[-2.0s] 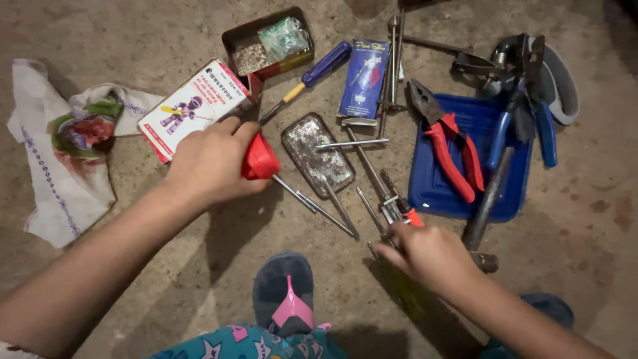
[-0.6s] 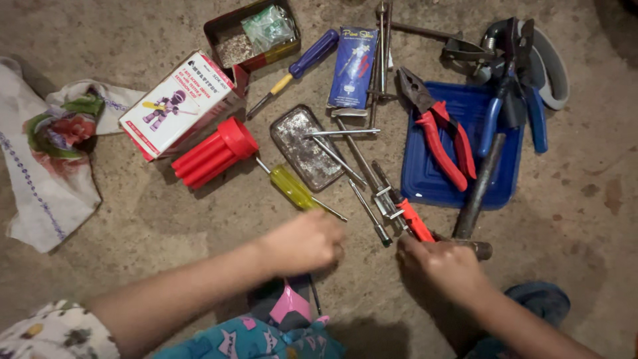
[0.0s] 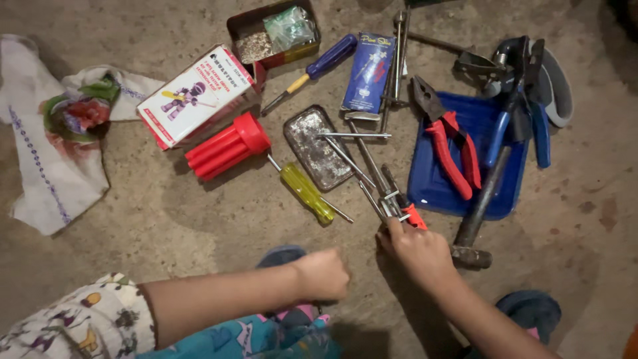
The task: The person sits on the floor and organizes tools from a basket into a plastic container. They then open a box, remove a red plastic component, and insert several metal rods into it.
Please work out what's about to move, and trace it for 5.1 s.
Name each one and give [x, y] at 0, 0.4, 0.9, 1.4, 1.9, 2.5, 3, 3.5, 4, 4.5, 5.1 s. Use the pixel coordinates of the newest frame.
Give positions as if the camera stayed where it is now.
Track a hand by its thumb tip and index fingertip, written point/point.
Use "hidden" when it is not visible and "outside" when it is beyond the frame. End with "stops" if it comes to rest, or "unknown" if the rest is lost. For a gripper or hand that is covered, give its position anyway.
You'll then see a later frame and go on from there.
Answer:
red plastic bit holder: [228, 147] [228, 147] [228, 147] [228, 147] [228, 147] [228, 147] [228, 147] [228, 147] [233, 143] [235, 139] [237, 134]
metal rod with socket end: [373, 202] [373, 202] [364, 197] [364, 193] [370, 195] [366, 192] [357, 183] [323, 177] stops
metal hammer: [482, 206] [482, 206] [482, 206] [482, 206] [482, 206] [482, 206] [482, 206] [484, 192] [485, 192] [491, 193] [491, 192]
left hand: [327, 290]/[323, 285] [342, 248]/[341, 242] [300, 160]/[301, 134] [295, 166]/[297, 148] [291, 167]/[295, 150] [293, 166]/[295, 152] [291, 166]/[293, 150] [258, 147]/[256, 129] [224, 140]/[220, 122] [229, 146]/[225, 126] [236, 154]/[215, 113]
right hand: [382, 236]/[396, 233] [390, 233]/[395, 215] [376, 221]/[392, 220] [380, 212]/[386, 217] [385, 215]/[393, 219] [380, 212]/[393, 216] [365, 198]/[374, 182] [415, 253]/[439, 248] [426, 246]/[437, 249] [420, 245]/[437, 245] [446, 251]/[447, 253]

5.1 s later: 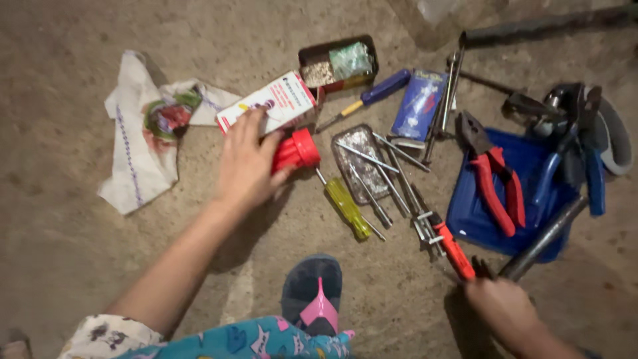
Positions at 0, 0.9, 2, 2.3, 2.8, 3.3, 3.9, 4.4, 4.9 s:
red plastic bit holder: [293, 153] [283, 143] [275, 115] [257, 95] [267, 114] [267, 107] [288, 119] [298, 156] [185, 76]
white floral cloth: [155, 130] [155, 130] [283, 180] [313, 167] [315, 161] [309, 154] [338, 146] [321, 98] [214, 119]
left hand: [289, 171]/[278, 132] [268, 141]/[267, 126] [276, 114]/[251, 74] [243, 91]/[249, 82] [274, 112]/[282, 104] [283, 116]/[271, 87] [298, 160]/[277, 92] [284, 176]/[297, 114] [199, 126]/[159, 30]
right hand: [485, 298]/[486, 300] [292, 183]/[296, 136] [310, 161]/[326, 103] [333, 159]/[333, 140] [315, 165]/[323, 158] [313, 150]/[308, 135] [333, 143]/[339, 134] [377, 143]/[387, 120] [391, 126]/[407, 74]

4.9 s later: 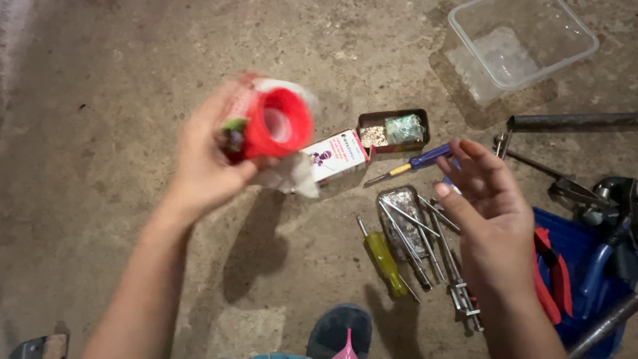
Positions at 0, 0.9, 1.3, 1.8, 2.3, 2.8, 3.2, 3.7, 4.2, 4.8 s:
red plastic bit holder: [273, 124] [316, 176] [336, 213] [326, 218] [324, 215] [323, 216] [317, 217] [319, 218] [323, 216] [319, 215]
white floral cloth: [284, 160] [205, 176] stops
yellow screwdriver handle: [385, 264] [382, 258] [389, 245] [395, 217] [383, 208] [369, 214] [326, 215] stops
thin metal screwdriver rod: [409, 287] [409, 287] [409, 287] [409, 287] [409, 287] [409, 287] [409, 287] [409, 287] [409, 287] [379, 253]
left hand: [270, 163]/[258, 85] [321, 195]/[316, 148] [342, 245]/[337, 187] [338, 247]/[326, 194] [334, 249]/[325, 191] [335, 254]/[324, 192] [335, 246]/[324, 195] [330, 247]/[323, 197] [333, 250]/[321, 197] [350, 245]/[349, 195]
right hand: [442, 190]/[462, 145] [385, 287]/[401, 255] [402, 266]/[415, 252] [408, 227]/[421, 199] [399, 222]/[404, 193] [387, 231]/[396, 200] [342, 232]/[340, 199] [335, 233]/[327, 205] [402, 257]/[405, 239] [400, 274]/[404, 260]

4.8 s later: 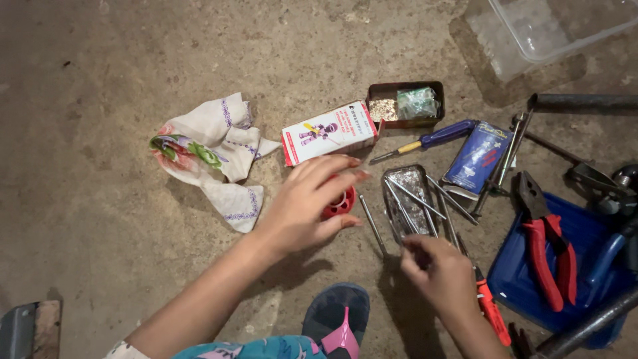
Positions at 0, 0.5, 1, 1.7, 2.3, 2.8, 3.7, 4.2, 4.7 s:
metal rod with socket end: [395, 229] [395, 229] [395, 229] [395, 229] [414, 234] [402, 198] [361, 196] [416, 180] [384, 195]
thin metal screwdriver rod: [384, 230] [371, 211] [319, 163] hidden hidden hidden hidden hidden [323, 168]
left hand: [360, 227]/[362, 175] [348, 183]/[353, 179] [303, 144]/[303, 139] [324, 169]/[319, 163] [331, 167]/[328, 157] [340, 164]/[339, 151] [342, 161]/[347, 158] [333, 185]/[341, 171] [322, 153]/[314, 146]
right hand: [405, 254]/[409, 241] [388, 232]/[388, 217] [407, 236]/[407, 225] [422, 229]/[420, 217] [418, 254]/[433, 242] [416, 235]/[420, 216] [379, 246]/[385, 211] [452, 214]/[454, 196] [399, 204]/[402, 189]

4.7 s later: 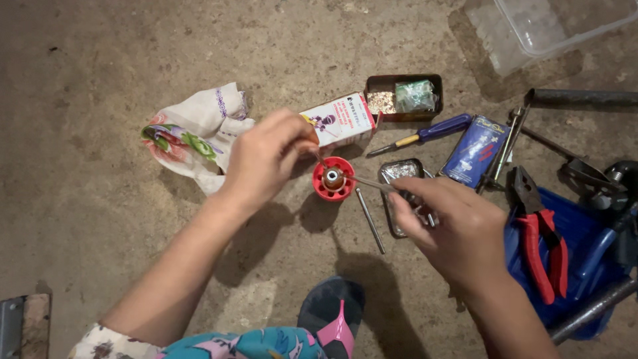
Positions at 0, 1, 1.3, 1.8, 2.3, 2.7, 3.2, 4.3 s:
metal rod with socket end: [381, 186] [356, 162] [347, 160] stops
thin metal screwdriver rod: [319, 160] [308, 121] [290, 109] [354, 133] [365, 172] [355, 168] stops
thin metal screwdriver rod: [370, 220] [370, 220] [370, 220] [370, 220] [370, 220] [370, 220] [373, 216] [420, 196]
left hand: [319, 145]/[310, 137] [246, 83]/[253, 86] [218, 73]/[228, 77] [299, 123]/[304, 122] [344, 213]/[347, 144] [340, 210]/[345, 152] [344, 215]/[345, 140] [352, 182]/[353, 174]
right hand: [395, 197]/[399, 182] [368, 177]/[365, 143] [362, 176]/[353, 144] [402, 142]/[402, 127] [381, 163]/[388, 156] [362, 173]/[365, 158] [378, 251]/[388, 240] [484, 210]/[494, 201]

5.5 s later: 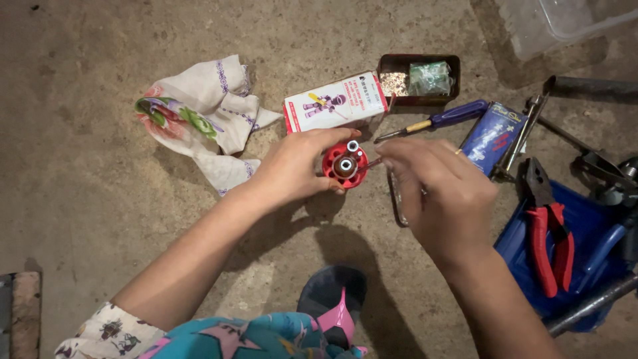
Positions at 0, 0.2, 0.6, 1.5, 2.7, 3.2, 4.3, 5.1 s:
thin metal screwdriver rod: hidden hidden hidden hidden hidden hidden [459, 185] [372, 176]
left hand: [339, 191]/[356, 132] [340, 195]/[355, 132] [341, 195]/[356, 134] [340, 195]/[355, 135] [341, 196]/[356, 136] [342, 195]/[358, 136] [337, 168]/[344, 103] [338, 192]/[356, 136]
right hand: [395, 156]/[392, 147] [395, 153]/[398, 145] [404, 150]/[413, 145] [384, 152]/[378, 146] [400, 157]/[397, 155] [403, 157]/[402, 147] [489, 176]/[493, 181] [381, 177]/[379, 166]

